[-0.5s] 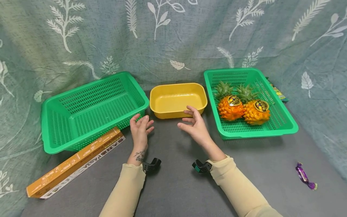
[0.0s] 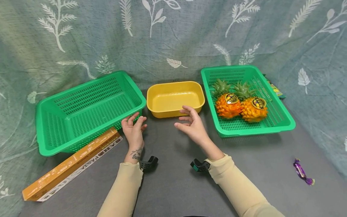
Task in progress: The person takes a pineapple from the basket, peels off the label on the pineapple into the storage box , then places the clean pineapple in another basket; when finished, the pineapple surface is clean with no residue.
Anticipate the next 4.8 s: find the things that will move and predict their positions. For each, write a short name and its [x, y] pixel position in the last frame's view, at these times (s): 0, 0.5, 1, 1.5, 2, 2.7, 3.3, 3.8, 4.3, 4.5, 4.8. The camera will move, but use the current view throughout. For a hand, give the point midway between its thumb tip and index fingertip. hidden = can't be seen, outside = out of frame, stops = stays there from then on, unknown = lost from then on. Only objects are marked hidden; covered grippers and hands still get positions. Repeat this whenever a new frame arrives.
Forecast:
right hand: [173, 114] [186, 106] [234, 85] [258, 75] [256, 89] [250, 99] [247, 99] [245, 104] stops

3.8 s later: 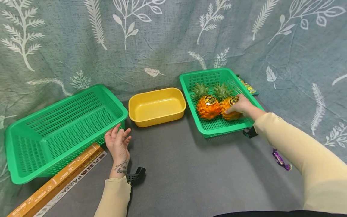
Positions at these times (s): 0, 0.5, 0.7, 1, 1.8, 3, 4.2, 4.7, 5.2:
yellow-orange pineapple: [230, 107] [230, 106] [229, 106] [229, 106] [227, 93] [153, 125] [157, 150] [158, 153] [159, 152]
round black and gold label with white back: [234, 101] [234, 100] [234, 100] [235, 100] [236, 85] [170, 118] [168, 140] [168, 144] [169, 145]
left hand: [114, 127] [114, 127] [114, 127] [113, 127] [113, 127] [109, 129] [114, 133] [130, 143] [133, 149]
right hand: [222, 104] [222, 104] [223, 103] [223, 102] [223, 88] [158, 122] [159, 145] [160, 147] [163, 142]

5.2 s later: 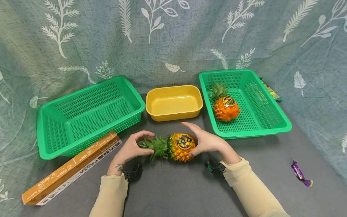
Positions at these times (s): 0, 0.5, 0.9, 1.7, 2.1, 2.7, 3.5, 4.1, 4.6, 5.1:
yellow-orange pineapple: [178, 147] [178, 146] [175, 137] [174, 132] stops
round black and gold label with white back: [184, 142] [183, 140] [181, 131] [179, 124] [179, 124] [179, 124] [177, 124] [175, 98] [179, 93] [183, 90]
left hand: [148, 142] [148, 144] [144, 134] stops
right hand: [178, 138] [177, 142] [177, 133] [177, 125] [168, 106] [166, 111] [173, 119] [175, 99] [178, 91] [180, 92]

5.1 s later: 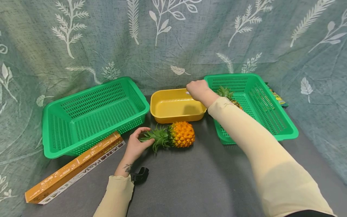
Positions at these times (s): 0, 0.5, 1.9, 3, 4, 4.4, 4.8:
round black and gold label with white back: [188, 93] [195, 107] stops
left hand: [146, 134] [147, 134] [148, 134] [148, 133] [151, 133] [163, 121] [186, 124]
right hand: [184, 94] [188, 92] [212, 132] [212, 146] [217, 140] stops

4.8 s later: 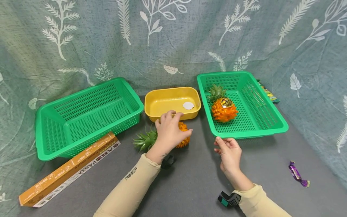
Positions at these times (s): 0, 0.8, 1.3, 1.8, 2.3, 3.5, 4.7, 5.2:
yellow-orange pineapple: [176, 135] [173, 141] [167, 153] [160, 155] [157, 156] [158, 155] [148, 152] [130, 112]
left hand: [180, 122] [179, 135] [174, 152] [163, 161] [156, 163] [151, 145] [140, 144] [120, 105]

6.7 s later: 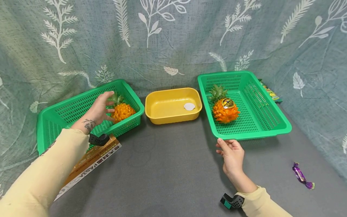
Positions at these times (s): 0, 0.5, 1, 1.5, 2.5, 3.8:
left hand: [107, 91] [110, 93] [131, 118] [139, 122] [135, 121] [135, 120]
right hand: [211, 137] [211, 138] [211, 138] [211, 137] [192, 149] [230, 74]

